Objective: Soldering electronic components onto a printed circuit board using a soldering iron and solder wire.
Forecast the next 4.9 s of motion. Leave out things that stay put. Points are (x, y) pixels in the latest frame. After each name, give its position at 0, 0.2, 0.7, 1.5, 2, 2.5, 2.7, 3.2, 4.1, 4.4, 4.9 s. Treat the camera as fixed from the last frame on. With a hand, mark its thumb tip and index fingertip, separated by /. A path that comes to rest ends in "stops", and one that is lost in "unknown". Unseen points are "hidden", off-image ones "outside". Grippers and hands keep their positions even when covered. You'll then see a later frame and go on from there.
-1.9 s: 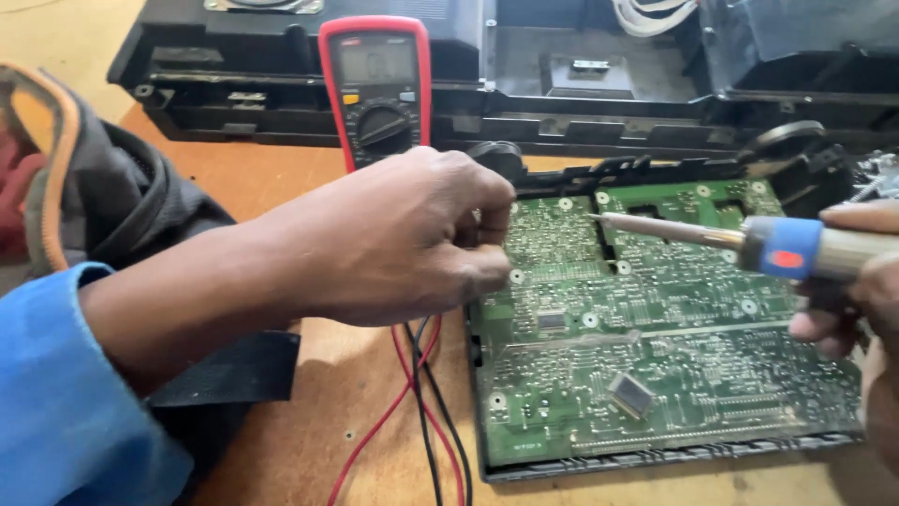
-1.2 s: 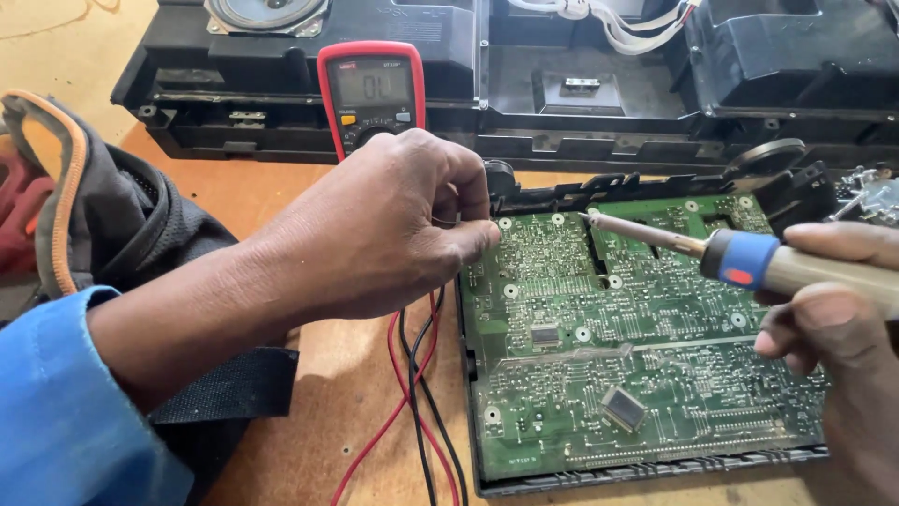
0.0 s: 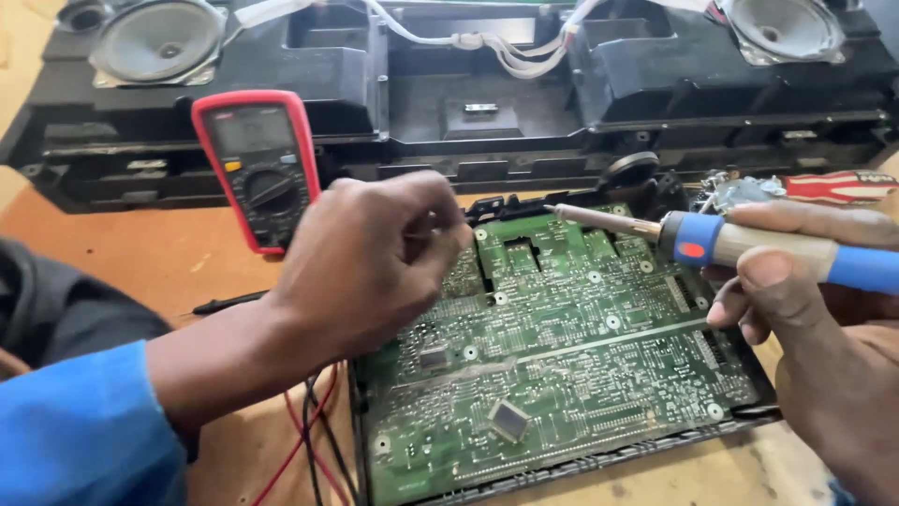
blue and grey soldering iron: (698, 239) (677, 249) (624, 264) (617, 264) (631, 262) (641, 264) (635, 266) (635, 257) (637, 267) stops
thin solder wire: (421, 236) (419, 233) (425, 242) (425, 244) (424, 240) (433, 249) (435, 252) (437, 251) (435, 259) stops
left hand: (458, 234)/(462, 251) (457, 234)/(441, 256) (452, 240)/(437, 262) (450, 244)/(434, 265) (450, 236)/(437, 259) (450, 251)/(433, 265) (454, 252)/(440, 267) (457, 249)/(450, 262) (443, 265)/(431, 276) stops
right hand: (751, 241)/(734, 226) (732, 253)/(713, 228) (682, 276)/(656, 237) (674, 285)/(650, 236) (688, 283)/(666, 230) (708, 266)/(678, 239) (700, 268)/(674, 238) (700, 262)/(675, 234) (693, 277)/(674, 235) stops

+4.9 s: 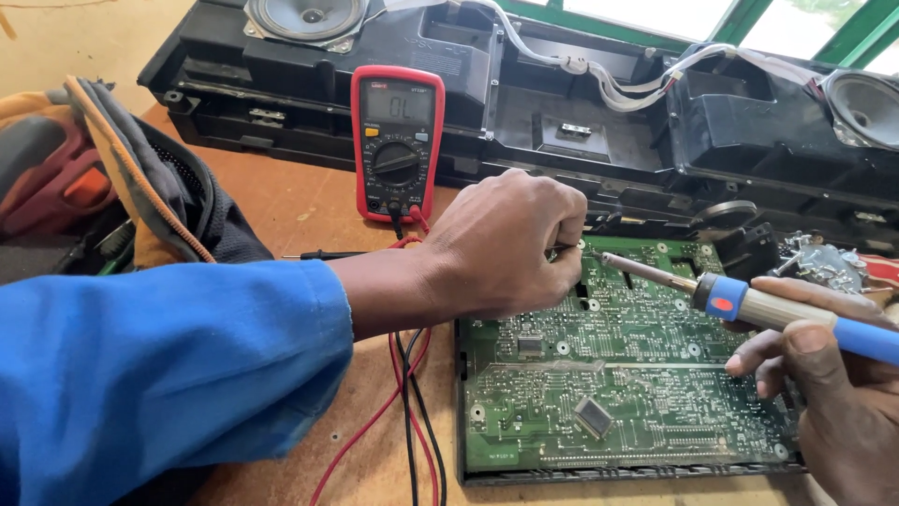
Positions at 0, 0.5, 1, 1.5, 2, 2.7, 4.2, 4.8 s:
blue and grey soldering iron: (726, 298) (726, 297) (724, 297) (720, 298) (747, 294) (748, 303) stops
thin solder wire: (558, 250) (556, 249) (556, 248) (557, 248) (554, 255) (558, 264) (557, 263) (563, 269)
left hand: (564, 254)/(551, 264) (564, 254)/(552, 263) (562, 252)/(549, 262) (566, 251)/(551, 261) (567, 260)/(555, 267) (568, 269)/(556, 275) (566, 268)/(551, 270) (567, 278)/(561, 283)
right hand: (791, 320)/(764, 280) (791, 320)/(761, 279) (787, 319)/(761, 279) (782, 317)/(758, 280) (829, 313)/(782, 283) (843, 314)/(780, 286) stops

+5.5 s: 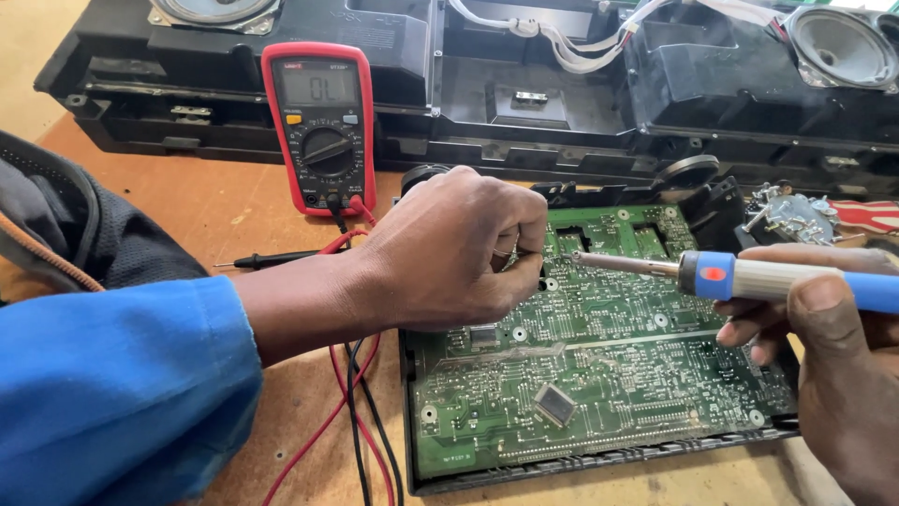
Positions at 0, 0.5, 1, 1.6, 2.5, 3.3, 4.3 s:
blue and grey soldering iron: (715, 275) (724, 271) (705, 283) (696, 288) (729, 265) (733, 291) (707, 305)
left hand: (519, 265)/(514, 270) (518, 259)/(509, 261) (515, 266)/(506, 265) (516, 266)/(505, 265) (522, 264)/(508, 269) (538, 262)/(530, 279) (539, 267)/(522, 278)
right hand: (812, 274)/(750, 256) (826, 277)/(759, 252) (793, 294)/(747, 259) (758, 288)/(744, 262) (806, 268)/(772, 240) (790, 292)/(772, 269) (755, 330)/(744, 293)

